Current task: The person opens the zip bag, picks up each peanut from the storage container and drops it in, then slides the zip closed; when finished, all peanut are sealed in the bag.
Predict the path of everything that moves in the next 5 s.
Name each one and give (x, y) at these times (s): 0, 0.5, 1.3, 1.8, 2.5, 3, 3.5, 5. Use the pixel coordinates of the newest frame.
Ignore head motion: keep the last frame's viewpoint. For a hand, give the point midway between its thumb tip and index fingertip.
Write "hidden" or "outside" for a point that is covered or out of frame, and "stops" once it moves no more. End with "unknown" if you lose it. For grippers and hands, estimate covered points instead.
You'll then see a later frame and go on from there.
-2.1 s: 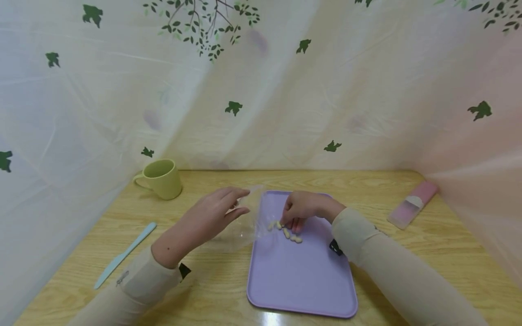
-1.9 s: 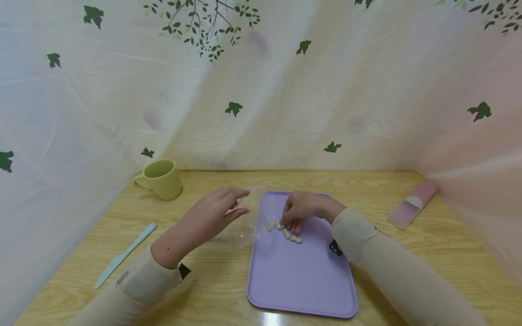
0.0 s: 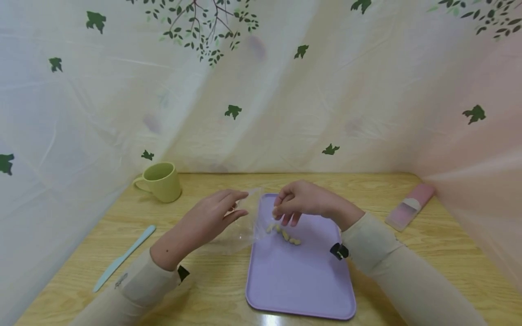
peanut in shell: (277, 216) (268, 219) (235, 234) (213, 244) stops
peanut in shell: (294, 241) (294, 241) (294, 241) (294, 241) (294, 241) (295, 243) (295, 244) (287, 224)
right hand: (276, 212) (268, 216) (264, 212) (278, 197) (292, 216) (298, 241) (297, 246) (287, 225)

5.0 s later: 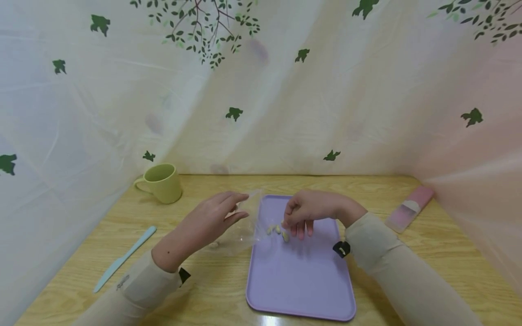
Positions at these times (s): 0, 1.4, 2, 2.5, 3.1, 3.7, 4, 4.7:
peanut in shell: (285, 237) (285, 237) (285, 237) (285, 237) (285, 236) (286, 239) (286, 239) (287, 226)
right hand: (286, 227) (267, 214) (283, 212) (287, 228) (286, 235) (286, 238) (286, 237) (286, 221)

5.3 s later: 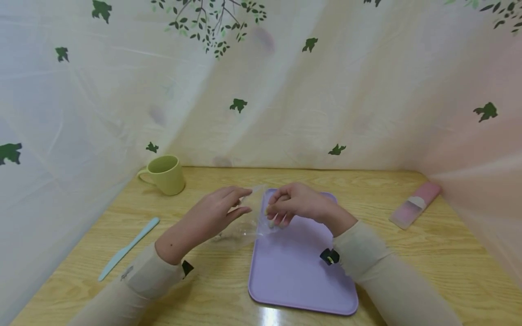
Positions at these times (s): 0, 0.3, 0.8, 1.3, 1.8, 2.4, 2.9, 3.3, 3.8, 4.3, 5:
peanut in shell: (280, 223) (280, 223) (280, 223) (280, 223) (280, 223) (280, 222) (280, 224) (283, 220) (284, 210) (267, 219) hidden
right hand: (269, 210) (264, 207) (276, 188) (280, 205) (281, 219) (283, 224) (283, 228) (286, 221) (287, 215) (269, 221) (268, 205)

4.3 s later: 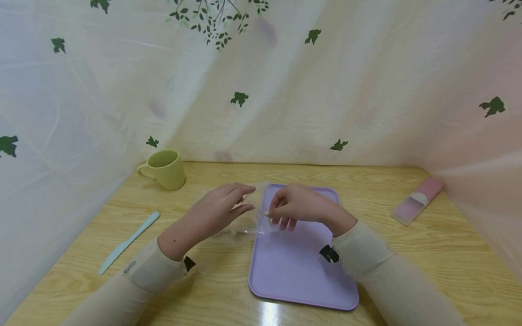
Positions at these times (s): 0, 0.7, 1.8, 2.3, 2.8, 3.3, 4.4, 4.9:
clear plastic zip bag: (240, 220) (240, 219) (230, 212) (232, 213) (232, 214) (233, 214) (230, 207) (230, 208)
peanut in shell: (273, 218) (273, 218) (272, 220) (276, 219) (284, 204) (272, 206) hidden hidden
left hand: (254, 200) (254, 198) (241, 187) (244, 189) (245, 190) (247, 191) (238, 181) (239, 179)
right hand: (270, 217) (269, 201) (274, 221) (279, 219) (287, 204) (274, 203) (270, 223) (263, 211)

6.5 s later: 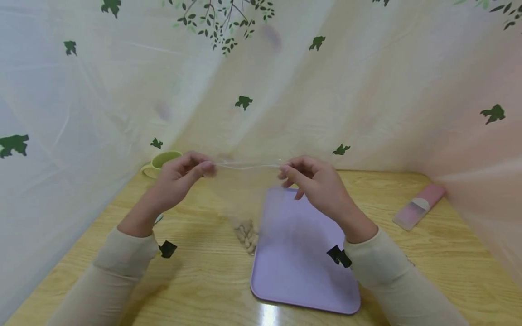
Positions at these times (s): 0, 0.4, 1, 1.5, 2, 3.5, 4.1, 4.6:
clear plastic zip bag: (245, 206) (240, 206) (237, 211) (239, 215) (236, 222) (225, 227) (215, 229) (219, 230)
left hand: (212, 168) (203, 171) (206, 176) (217, 189) (226, 199) (222, 203) (212, 180) (224, 184)
right hand: (282, 170) (280, 175) (267, 187) (266, 189) (258, 204) (263, 188) (290, 164) (293, 166)

